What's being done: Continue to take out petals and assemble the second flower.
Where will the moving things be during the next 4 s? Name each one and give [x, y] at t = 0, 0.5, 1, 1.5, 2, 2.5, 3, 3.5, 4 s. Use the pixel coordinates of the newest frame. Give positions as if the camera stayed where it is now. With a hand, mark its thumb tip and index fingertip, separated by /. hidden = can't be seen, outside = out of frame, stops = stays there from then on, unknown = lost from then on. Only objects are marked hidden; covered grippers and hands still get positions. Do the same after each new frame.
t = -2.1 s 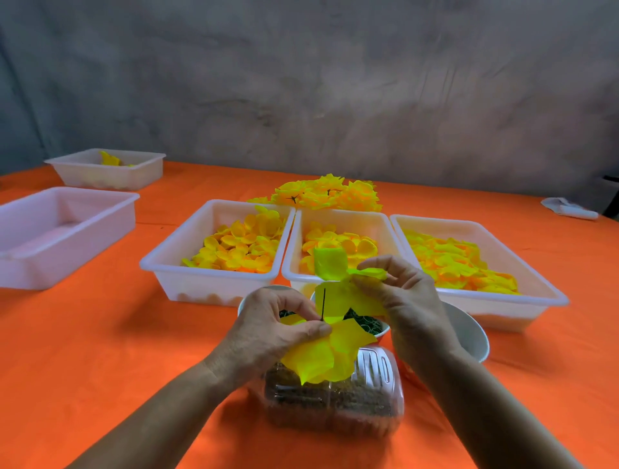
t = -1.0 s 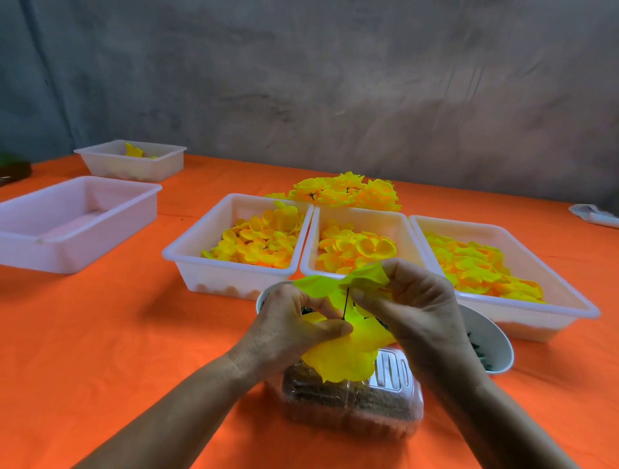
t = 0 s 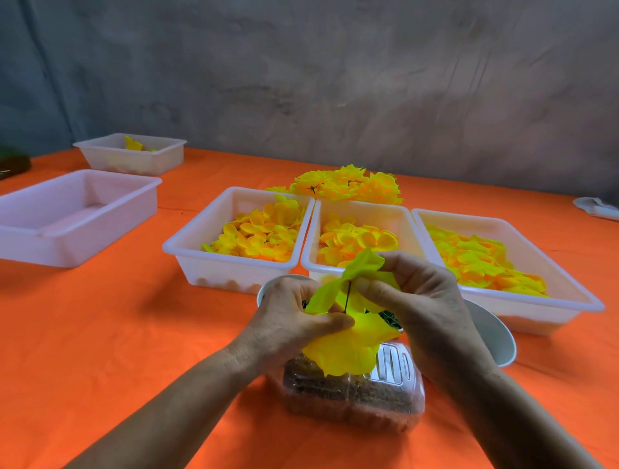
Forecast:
yellow four-lobed fabric petal: [349, 277] [349, 278] [342, 293] [341, 291] [341, 288] [352, 284] [352, 285] [350, 239] [349, 249]
left hand: [353, 320]/[342, 315] [354, 321]/[343, 316] [353, 320]/[345, 307] [360, 320]/[349, 299] [325, 282]/[331, 275] [329, 280]/[330, 282] [340, 276]/[338, 272] [331, 228]/[332, 216] [346, 253]/[343, 242]
right hand: [353, 286]/[350, 272] [348, 288]/[349, 269] [360, 288]/[352, 279] [366, 282]/[353, 283] [365, 284]/[351, 289] [378, 301]/[369, 264] [361, 287]/[357, 278] [366, 237]/[364, 220] [354, 255]/[364, 246]

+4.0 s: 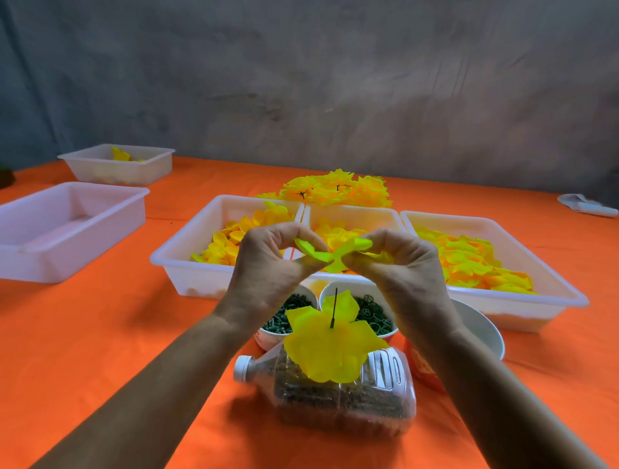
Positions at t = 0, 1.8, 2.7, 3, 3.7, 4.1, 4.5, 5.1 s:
yellow four-lobed fabric petal: [335, 255] [337, 282] [336, 284] [337, 290] [334, 298] [337, 300] [336, 305] [335, 316]
left hand: [332, 259]/[328, 248] [329, 291]/[307, 252] [338, 300]/[339, 300] [337, 301]/[339, 303] [326, 296]/[301, 274] [320, 286]/[324, 284] [321, 290]/[322, 289] [312, 306]/[316, 307]
right hand: [340, 261]/[348, 252] [349, 286]/[346, 275] [340, 293]/[333, 281] [334, 296]/[332, 287] [343, 286]/[337, 290] [347, 286]/[337, 282] [355, 290]/[350, 284] [357, 298]/[346, 299]

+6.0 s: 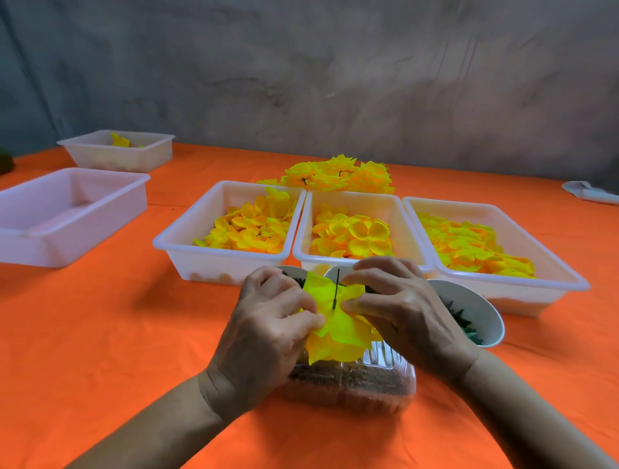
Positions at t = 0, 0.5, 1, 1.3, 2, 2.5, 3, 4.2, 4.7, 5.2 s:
yellow four-lobed fabric petal: hidden hidden hidden hidden hidden hidden hidden hidden [473, 231] [444, 220]
left hand: [308, 308]/[316, 314] [350, 297]/[340, 290] [345, 310]/[338, 309] [351, 312]/[339, 311] [346, 311]/[334, 309] stops
right hand: [349, 304]/[345, 313] [351, 303]/[340, 307] [384, 291]/[375, 281] [450, 252]/[445, 243] [449, 264]/[438, 270] [459, 255]/[446, 250] [453, 262]/[444, 268] [451, 250]/[443, 254] [493, 222]/[503, 222] [459, 210]/[458, 194]

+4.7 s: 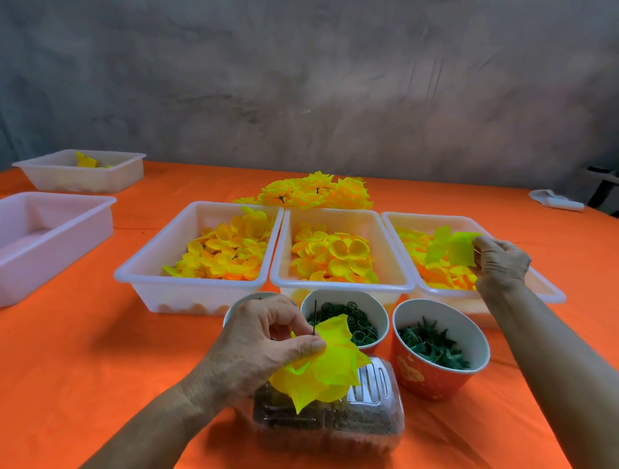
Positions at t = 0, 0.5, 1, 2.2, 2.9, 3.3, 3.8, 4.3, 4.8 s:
yellow four-lobed fabric petal: [452, 247] [422, 239] [350, 250] [317, 261] [313, 288] [314, 289] [311, 299] [310, 317] [313, 329]
left hand: [326, 344]/[312, 340] [328, 342]/[315, 341] [308, 269]/[301, 247] [316, 275]/[311, 259] [318, 317]/[278, 316] [325, 316]/[296, 280] [325, 311]/[294, 277] [291, 307]/[304, 299] [299, 310]/[300, 316]
right hand: [470, 237]/[479, 237] [437, 228]/[434, 213] [371, 226]/[364, 212] [320, 265]/[312, 247] [318, 297]/[304, 285] [322, 304]/[305, 291] [317, 308]/[309, 301] [325, 302]/[316, 301] [328, 318]/[320, 317]

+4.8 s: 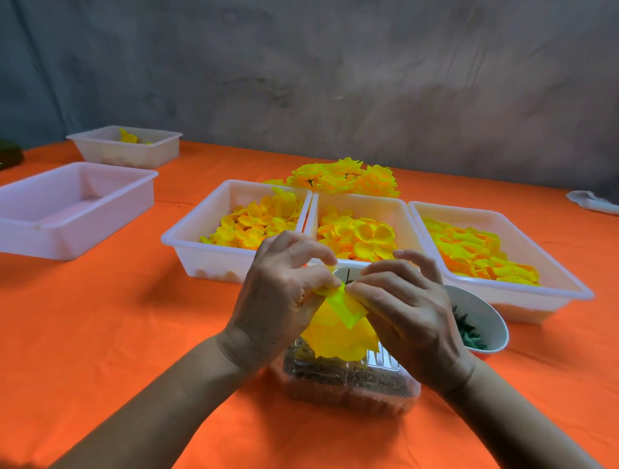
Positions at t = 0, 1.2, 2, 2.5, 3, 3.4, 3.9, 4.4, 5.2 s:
yellow four-lobed fabric petal: [343, 295] [341, 310] [342, 317] [339, 321] [342, 317] stops
green star-shaped plastic calyx: hidden hidden hidden hidden hidden hidden hidden [451, 299] [373, 252]
left hand: [333, 275]/[333, 282] [328, 296]/[324, 305] [353, 314]/[345, 301] [354, 314]/[345, 306] [352, 317]/[355, 304] [351, 317]/[351, 305] [354, 315]/[352, 304] [355, 318]/[355, 308] [352, 279]/[347, 270]
right hand: [359, 285]/[351, 285] [356, 308]/[346, 313] [331, 313]/[337, 306] [346, 324]/[343, 306] [439, 306]/[435, 294] [441, 314]/[432, 309] [444, 310]/[435, 307] [451, 306]/[464, 308] [390, 273]/[382, 256]

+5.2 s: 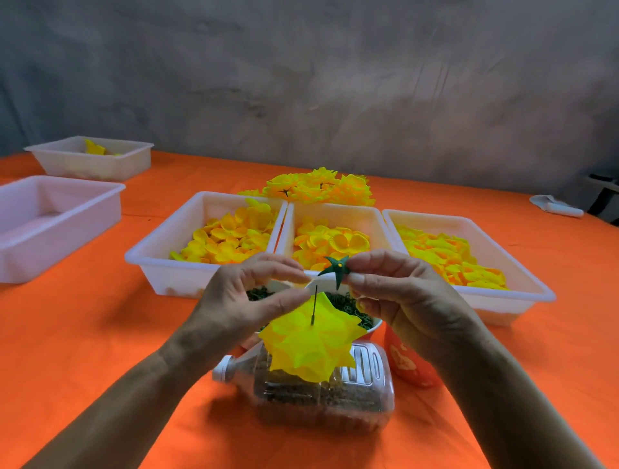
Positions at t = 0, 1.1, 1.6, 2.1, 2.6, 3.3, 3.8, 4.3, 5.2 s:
green star-shaped plastic calyx: [338, 268] [318, 289] [317, 289] [314, 306] [312, 319] stops
left hand: [318, 296]/[314, 286] [318, 287]/[320, 287] [318, 284]/[319, 285] [313, 300]/[309, 296] [308, 312]/[302, 315] [308, 316]/[304, 319] [306, 316]/[303, 322] [305, 316]/[302, 326] [304, 314]/[299, 327]
right hand: [355, 290]/[347, 271] [326, 291]/[319, 288] [321, 286]/[319, 287] [316, 300]/[315, 298] [307, 315]/[308, 311] [310, 324]/[308, 316] [310, 325]/[309, 317] [313, 318]/[310, 314] [315, 323]/[305, 313]

